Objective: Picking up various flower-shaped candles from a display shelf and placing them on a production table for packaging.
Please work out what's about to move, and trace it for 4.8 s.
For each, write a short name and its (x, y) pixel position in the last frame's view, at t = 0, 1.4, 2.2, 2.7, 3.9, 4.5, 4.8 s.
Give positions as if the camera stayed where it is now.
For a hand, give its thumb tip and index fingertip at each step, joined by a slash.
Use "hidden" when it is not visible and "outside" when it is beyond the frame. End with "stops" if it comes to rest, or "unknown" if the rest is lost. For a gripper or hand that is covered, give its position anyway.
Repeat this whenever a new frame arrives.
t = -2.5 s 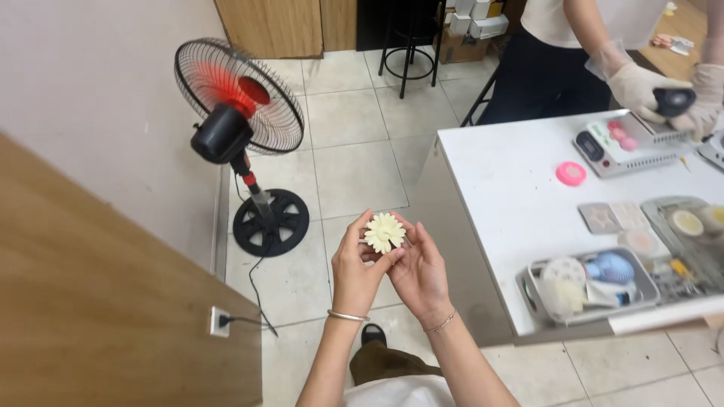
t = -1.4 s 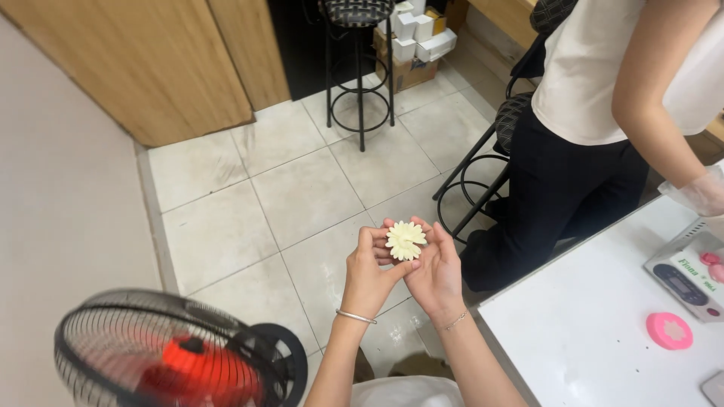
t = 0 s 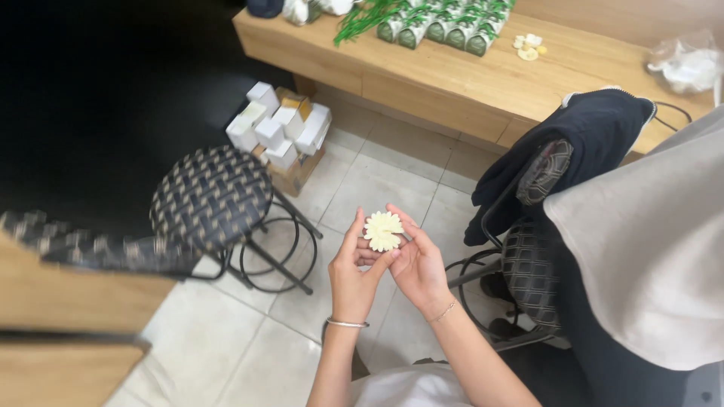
pale yellow daisy candle: (382, 231) (501, 32) (539, 69) (542, 73) (552, 47) (552, 47) hidden
left hand: (396, 252)/(360, 209) (489, 58)/(489, 36) (475, 52)/(475, 53) (484, 52)/(480, 53) (502, 60)/(491, 62) (416, 42)/(400, 34) (366, 89)/(351, 87)
right hand: (407, 223)/(387, 206) (515, 51)/(506, 50) (543, 84)/(539, 87) (545, 86)/(542, 90) (534, 69)/(528, 71) (423, 38)/(416, 42) (359, 78)/(351, 84)

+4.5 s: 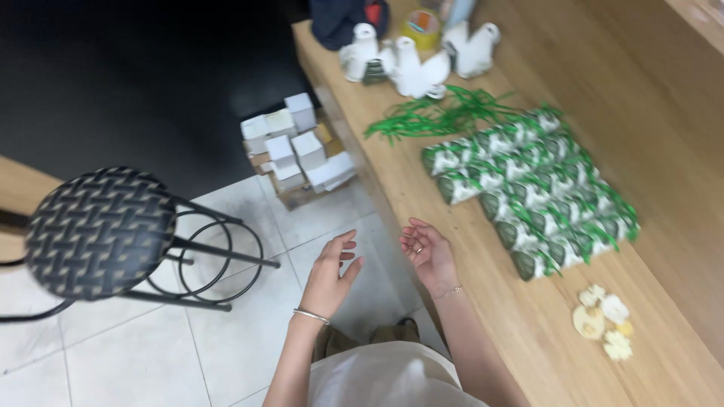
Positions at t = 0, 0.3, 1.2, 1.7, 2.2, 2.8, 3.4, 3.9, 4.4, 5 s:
left hand: (361, 260)/(353, 232) (228, 291)/(217, 273) outside outside outside outside unknown
right hand: (421, 228)/(412, 223) (288, 233)/(281, 229) outside outside outside outside unknown

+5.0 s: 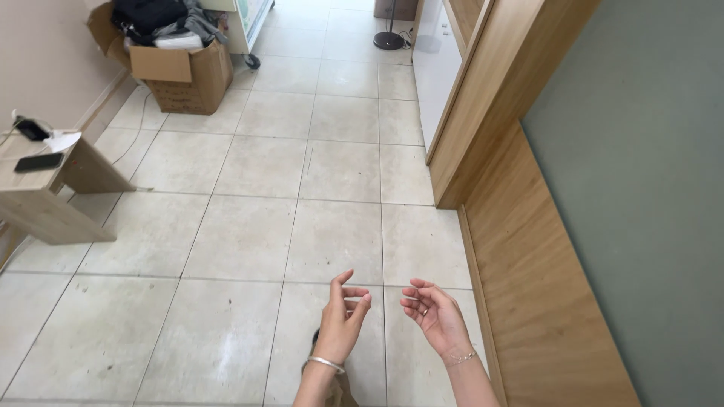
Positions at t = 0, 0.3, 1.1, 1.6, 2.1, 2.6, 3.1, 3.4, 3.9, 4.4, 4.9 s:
left hand: (367, 296)/(350, 271) (349, 189)/(347, 180) (385, 58)/(382, 56) (397, 25)/(393, 23) outside outside outside outside outside outside outside
right hand: (424, 289)/(413, 282) (399, 199)/(391, 195) (413, 67)/(407, 67) (424, 43)/(419, 43) (422, 1)/(418, 1) outside outside outside outside outside outside

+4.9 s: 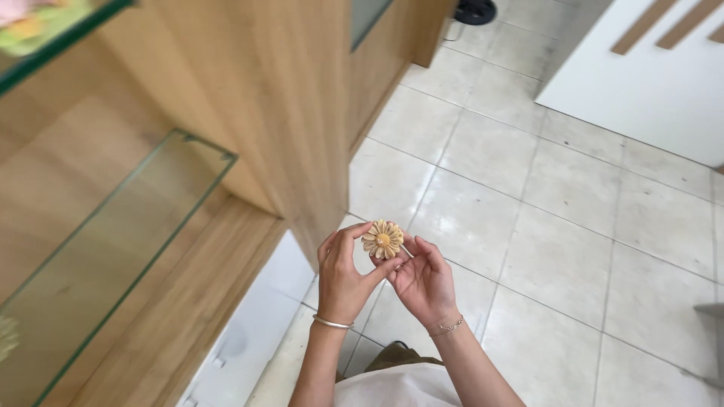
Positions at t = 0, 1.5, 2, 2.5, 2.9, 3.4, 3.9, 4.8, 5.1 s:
orange daisy candle: (382, 240) (551, 42) outside outside outside outside outside outside outside
left hand: (398, 261)/(369, 226) (555, 44)/(553, 19) outside outside outside outside outside outside outside
right hand: (420, 239)/(391, 230) (580, 48)/(555, 40) outside outside outside outside outside outside outside

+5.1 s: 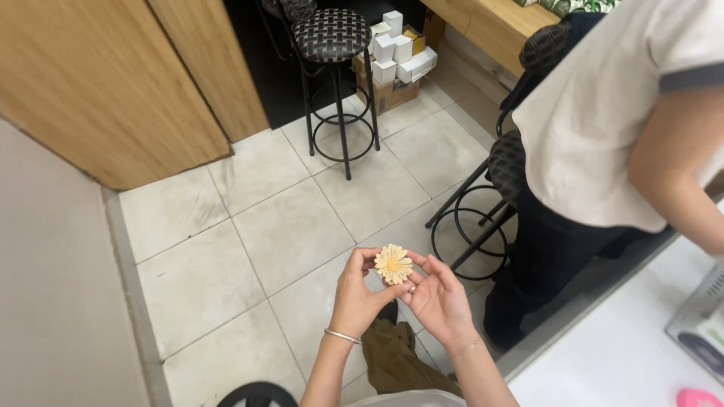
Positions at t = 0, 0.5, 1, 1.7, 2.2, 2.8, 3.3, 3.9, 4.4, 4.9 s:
orange daisy candle: (393, 265) (416, 103) (436, 28) outside outside (622, 8) (632, 46) (636, 46) stops
left hand: (408, 285)/(380, 255) (427, 126)/(402, 109) (439, 47)/(427, 34) outside outside outside outside (607, 3)/(605, 6) (604, 7)/(598, 11) outside
right hand: (432, 257)/(404, 253) (441, 107)/(423, 103) (454, 42)/(447, 40) outside/(488, 1) (569, 0)/(570, 7) (616, 23)/(618, 31) (629, 58)/(630, 66) (632, 58)/(632, 65) (631, 56)/(635, 65) (555, 3)/(551, 3)

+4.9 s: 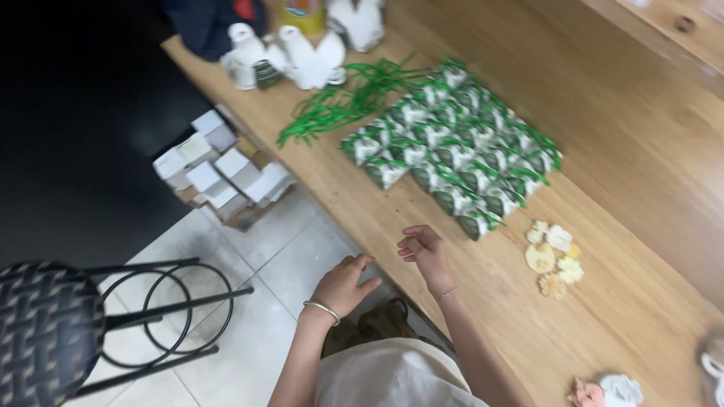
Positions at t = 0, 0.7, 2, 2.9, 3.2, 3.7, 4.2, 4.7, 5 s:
left hand: (378, 282)/(370, 263) (152, 404)/(135, 403) outside outside outside unknown
right hand: (410, 241)/(406, 234) (147, 338)/(143, 341) outside outside outside outside unknown

